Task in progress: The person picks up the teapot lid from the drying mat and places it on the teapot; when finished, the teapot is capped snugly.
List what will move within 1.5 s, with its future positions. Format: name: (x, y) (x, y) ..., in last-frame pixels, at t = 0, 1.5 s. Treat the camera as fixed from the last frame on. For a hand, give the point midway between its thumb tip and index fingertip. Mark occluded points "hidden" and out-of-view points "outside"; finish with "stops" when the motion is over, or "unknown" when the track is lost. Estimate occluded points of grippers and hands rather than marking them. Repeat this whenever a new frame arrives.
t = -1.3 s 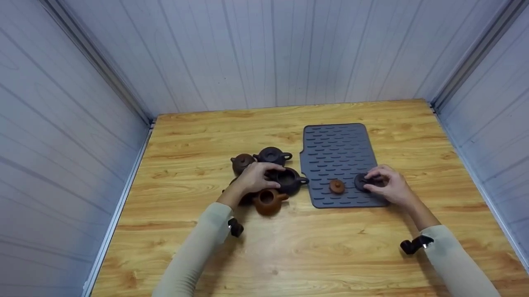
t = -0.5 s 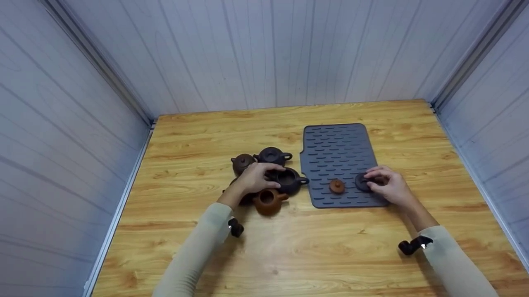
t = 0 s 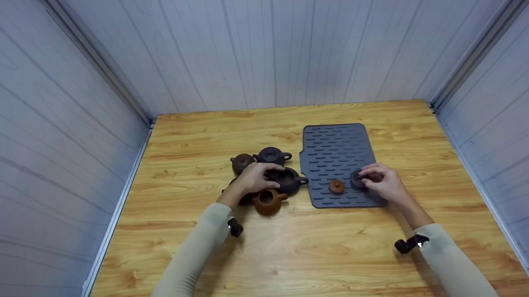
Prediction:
black teapot lid: (360, 179) (317, 169)
right hand: (358, 176) (314, 166)

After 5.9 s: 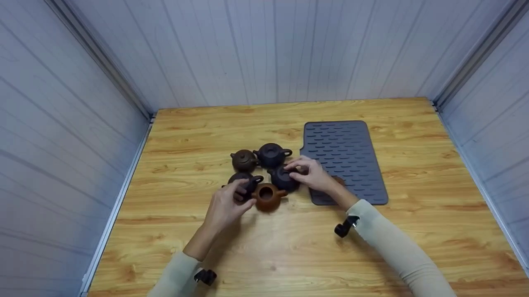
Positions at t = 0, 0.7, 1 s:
right hand: (284, 170) (287, 170) (296, 167)

